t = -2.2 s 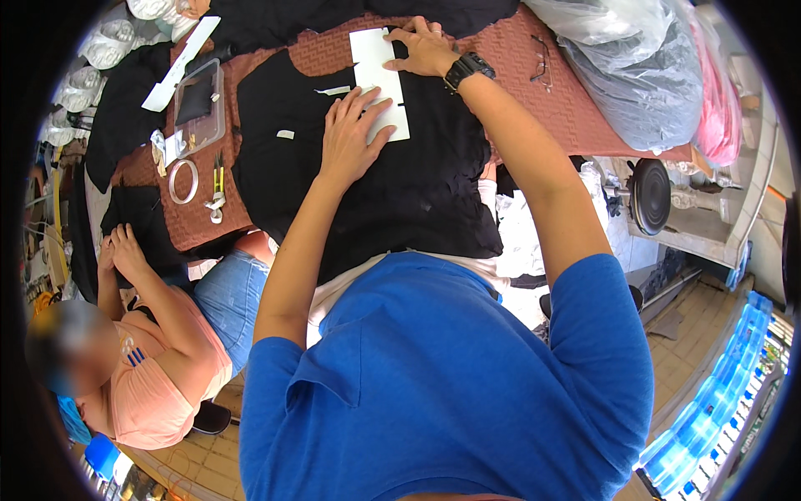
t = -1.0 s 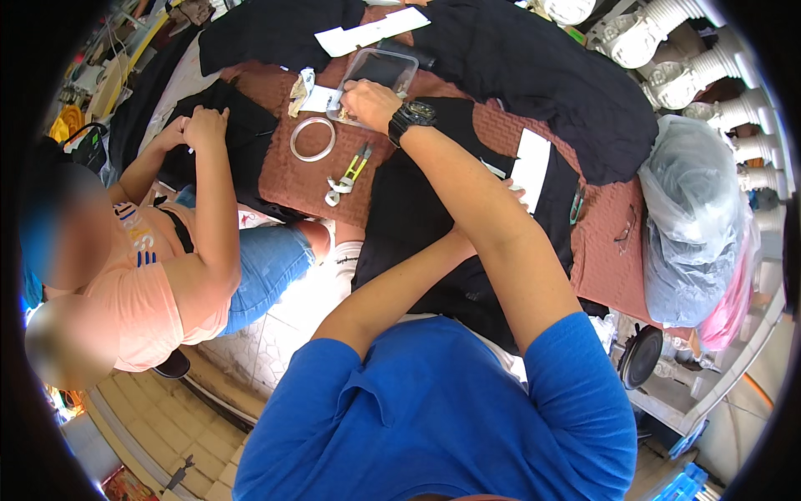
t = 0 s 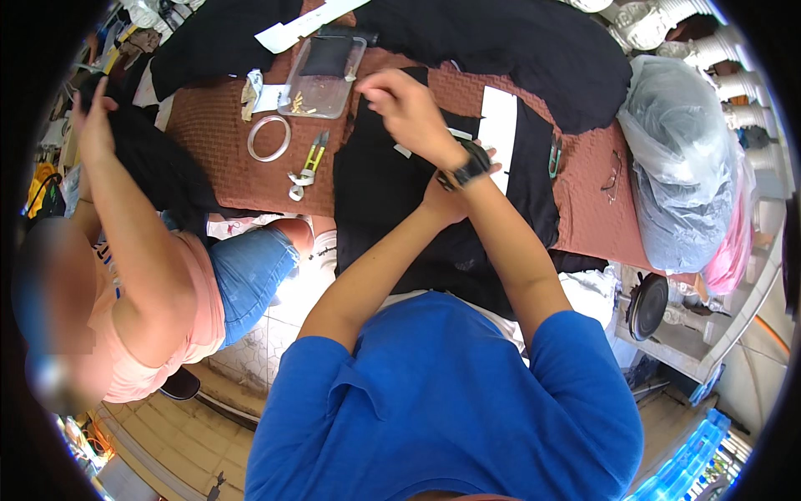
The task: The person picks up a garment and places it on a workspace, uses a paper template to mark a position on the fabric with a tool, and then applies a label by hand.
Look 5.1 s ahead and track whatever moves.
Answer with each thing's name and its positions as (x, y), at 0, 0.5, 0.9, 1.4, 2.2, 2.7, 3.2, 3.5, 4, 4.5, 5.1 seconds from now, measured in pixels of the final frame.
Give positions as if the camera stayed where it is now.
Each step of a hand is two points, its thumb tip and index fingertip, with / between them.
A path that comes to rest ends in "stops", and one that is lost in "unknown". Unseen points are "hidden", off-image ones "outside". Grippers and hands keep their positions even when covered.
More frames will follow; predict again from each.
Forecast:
right hand: (371, 94)/(364, 87) (521, 179)/(519, 172) (525, 183)/(522, 176) (524, 182)/(522, 172) (525, 183)/(526, 173) (509, 171)/(509, 166) (508, 167)/(514, 162) (510, 167)/(516, 163) (509, 167)/(517, 162) (367, 90)/(370, 76) (354, 69)/(359, 67)

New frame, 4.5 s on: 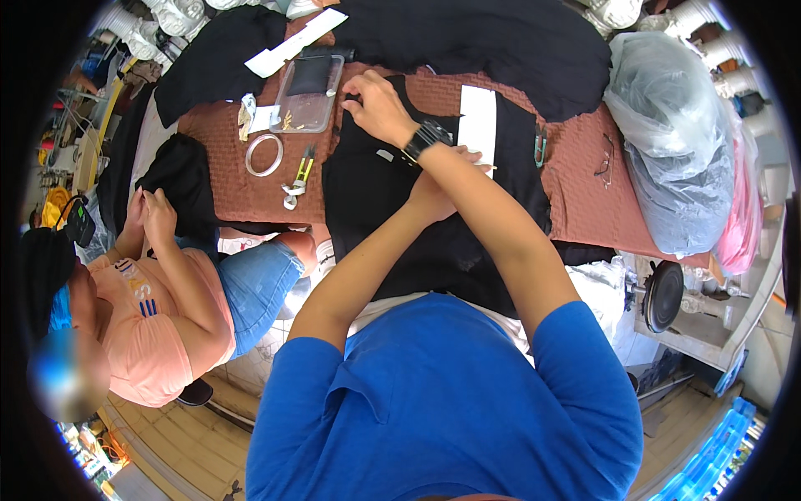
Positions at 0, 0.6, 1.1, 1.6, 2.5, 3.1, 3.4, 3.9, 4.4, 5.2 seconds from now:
small piece of clear tape: hidden (333, 90) (460, 120) (490, 164) stops
right hand: (347, 104)/(348, 91) (334, 86)/(339, 84) (467, 120)/(468, 116) (495, 165)/(494, 161) (494, 160)/(497, 144) (494, 159)/(494, 141) (494, 158)/(493, 140) (494, 157)/(489, 139) (509, 174)/(510, 160) (499, 181)/(503, 166)

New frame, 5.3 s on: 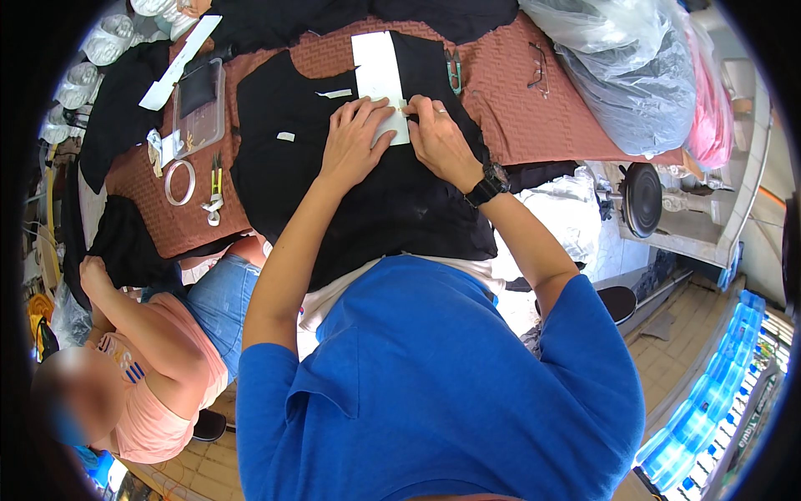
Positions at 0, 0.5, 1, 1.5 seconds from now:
white notched paper template: (380, 86) (378, 89) (395, 30) (385, 18)
left hand: (392, 133)/(394, 108) (380, 125)/(362, 118) (339, 54)/(339, 49) (368, 39)/(374, 28)
right hand: (415, 123)/(413, 105) (412, 127)/(413, 108) (407, 129)/(408, 107) (405, 136)/(404, 110)

